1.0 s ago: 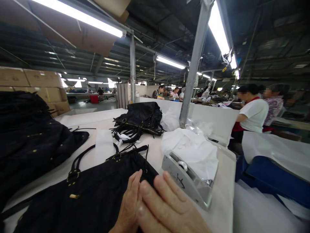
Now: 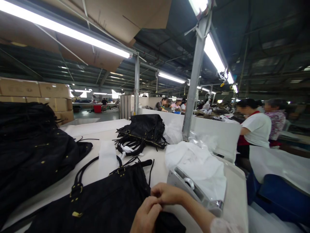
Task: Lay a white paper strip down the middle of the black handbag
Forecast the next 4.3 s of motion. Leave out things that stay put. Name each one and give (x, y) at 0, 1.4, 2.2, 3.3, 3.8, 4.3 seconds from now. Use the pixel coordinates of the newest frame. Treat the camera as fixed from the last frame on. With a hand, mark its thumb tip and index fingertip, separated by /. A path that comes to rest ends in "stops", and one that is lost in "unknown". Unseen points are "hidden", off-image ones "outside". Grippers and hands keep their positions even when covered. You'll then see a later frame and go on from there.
black handbag with gold hardware: (104, 205) (111, 214) (107, 219) (96, 224) (92, 220) (89, 218)
left hand: (160, 214)/(165, 216) (167, 227)/(170, 223) outside/(175, 220) outside/(175, 223) unknown
right hand: (155, 201)/(154, 201) outside/(175, 227) (178, 230)/outside (182, 232)/(175, 221) (142, 182)/(135, 169) (129, 182)/(128, 175)

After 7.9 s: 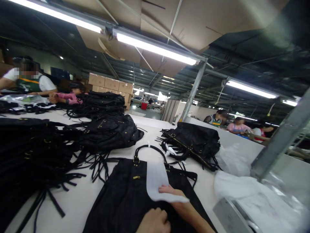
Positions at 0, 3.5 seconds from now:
black handbag with gold hardware: (143, 197) (152, 217)
white paper strip: (158, 183) (156, 223)
right hand: (163, 194)/(158, 188) outside

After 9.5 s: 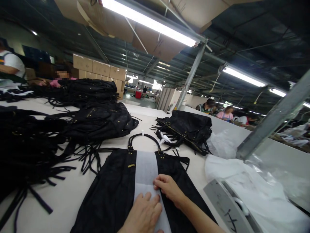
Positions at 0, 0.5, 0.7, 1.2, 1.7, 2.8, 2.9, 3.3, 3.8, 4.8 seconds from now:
white paper strip: (147, 183) (147, 183) (146, 184) (149, 185) (149, 191) (149, 191) (149, 191) (146, 177) (146, 176) (145, 183)
left hand: outside/(160, 210) outside/(161, 208) outside/(161, 211) outside/(162, 223) (146, 212)/(148, 208) (148, 229)/(148, 211) (149, 229)/(148, 209) (142, 215)/(146, 209) (145, 218)/(144, 212) (143, 218)/(143, 210)
right hand: (155, 182)/(155, 184) (156, 178)/(158, 177) (155, 182)/(156, 174) (155, 175)/(157, 172) (271, 216)/outside unknown

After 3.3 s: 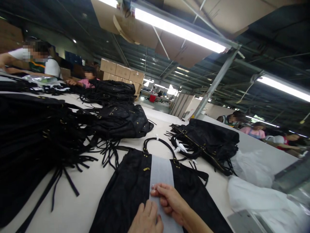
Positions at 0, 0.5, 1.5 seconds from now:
white paper strip: (162, 183) (163, 183) (161, 189)
right hand: (155, 186)/(154, 188) (154, 182)/(154, 187) (161, 182)/(158, 178)

